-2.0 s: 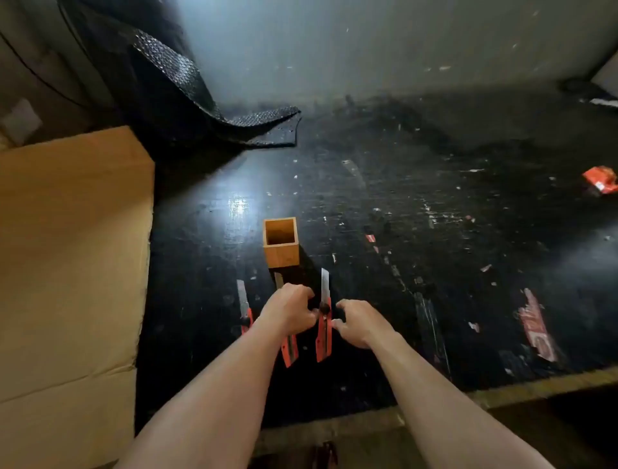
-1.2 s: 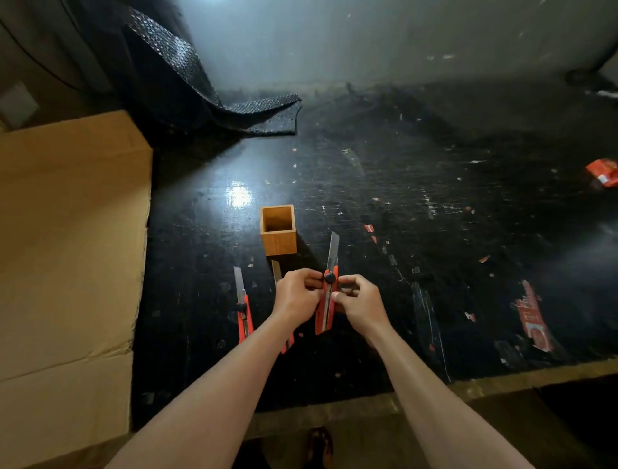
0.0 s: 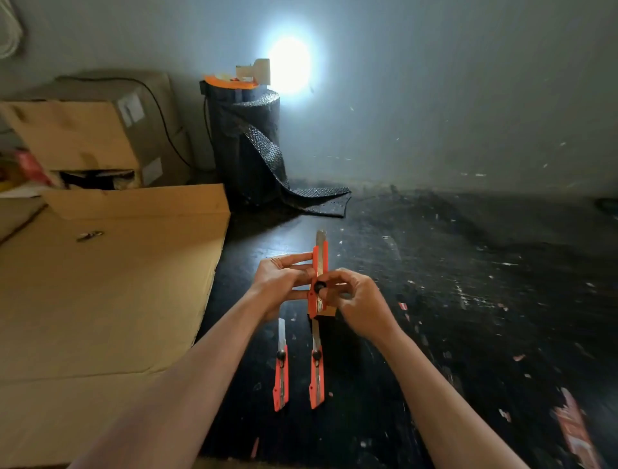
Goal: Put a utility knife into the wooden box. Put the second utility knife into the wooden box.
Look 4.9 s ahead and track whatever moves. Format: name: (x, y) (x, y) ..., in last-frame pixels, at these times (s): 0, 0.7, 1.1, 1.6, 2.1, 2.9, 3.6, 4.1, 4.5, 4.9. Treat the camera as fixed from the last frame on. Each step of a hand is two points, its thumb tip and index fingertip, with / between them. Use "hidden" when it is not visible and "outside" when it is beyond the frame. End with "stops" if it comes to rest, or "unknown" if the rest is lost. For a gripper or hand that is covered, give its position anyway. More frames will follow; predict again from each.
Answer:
red utility knife: (319, 277) (328, 267) (327, 265) (331, 269) (330, 272) (328, 274) stops
red utility knife: (317, 370) (317, 370) (317, 370) (317, 370) (317, 370) (317, 370) (317, 370) (319, 371) (324, 366) (332, 293)
left hand: (314, 274)/(317, 259) (322, 267)/(322, 249) (323, 263)/(321, 244) (323, 268)/(322, 249) (318, 269)/(319, 258) (331, 292)/(315, 266) (315, 307)/(309, 296) (319, 367)/(320, 357) (320, 368)/(320, 352) (326, 301)/(330, 282)
right hand: (322, 289)/(317, 281) (324, 295)/(327, 280) (327, 297)/(322, 276) (324, 288)/(339, 285) (331, 271)/(330, 260) (328, 268)/(327, 266) (337, 282)/(338, 279) (327, 372)/(325, 363) (330, 374)/(328, 362) (342, 304)/(340, 293)

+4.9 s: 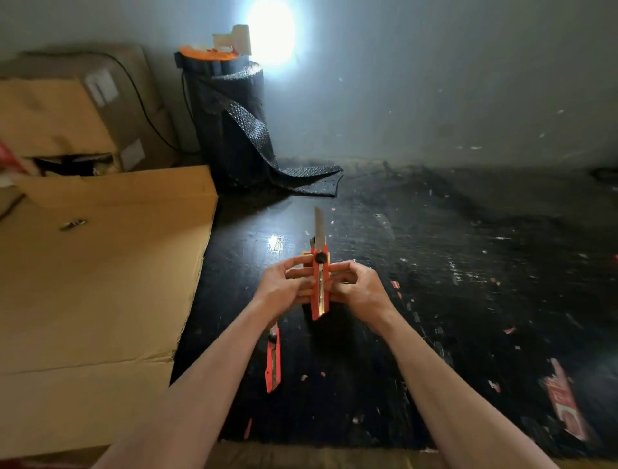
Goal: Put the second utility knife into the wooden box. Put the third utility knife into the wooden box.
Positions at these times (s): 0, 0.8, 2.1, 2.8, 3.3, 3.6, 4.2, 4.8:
red utility knife: (320, 275) (321, 226) (323, 221) (319, 224) (319, 234) (319, 235) (313, 254) (317, 255)
left hand: (314, 283)/(317, 263) (313, 235)/(318, 207) (314, 223)/(315, 196) (311, 228)/(312, 202) (305, 237)/(305, 227) (313, 263)/(298, 247) (309, 271)/(304, 254) (266, 331)/(265, 317)
right hand: (329, 285)/(327, 274) (326, 233)/(318, 224) (323, 251)/(316, 232) (314, 252)/(325, 242) (322, 226)/(320, 222) (322, 231)/(323, 230) (315, 256)/(314, 254) (288, 316)/(287, 310)

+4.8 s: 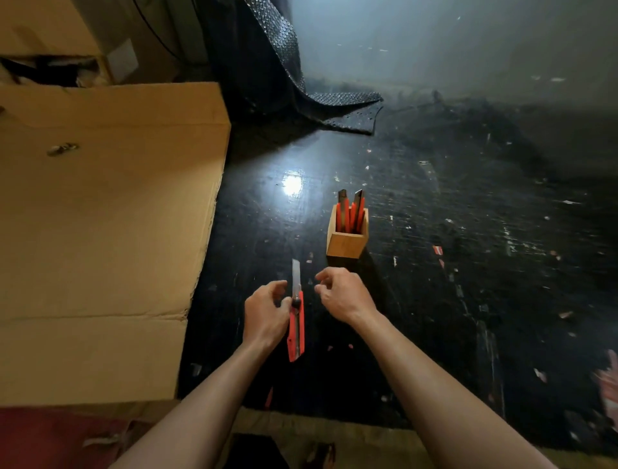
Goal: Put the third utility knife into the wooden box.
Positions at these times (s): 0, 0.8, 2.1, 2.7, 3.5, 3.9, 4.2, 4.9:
red utility knife: (296, 318) (317, 288) (375, 189) (395, 182) (396, 178) (391, 188) (381, 198) (360, 206)
left hand: (291, 299)/(289, 282) (312, 300)/(316, 286) (364, 199)/(371, 165) (382, 186)/(389, 149) (387, 184)/(399, 147) (378, 203)/(387, 168) (368, 210)/(375, 186) (351, 232)/(342, 206)
right hand: (316, 285)/(315, 276) (323, 299)/(323, 284) (386, 219)/(376, 209) (390, 225)/(391, 192) (398, 220)/(392, 198) (388, 222)/(396, 211) (386, 194)/(386, 179) (365, 205)/(364, 203)

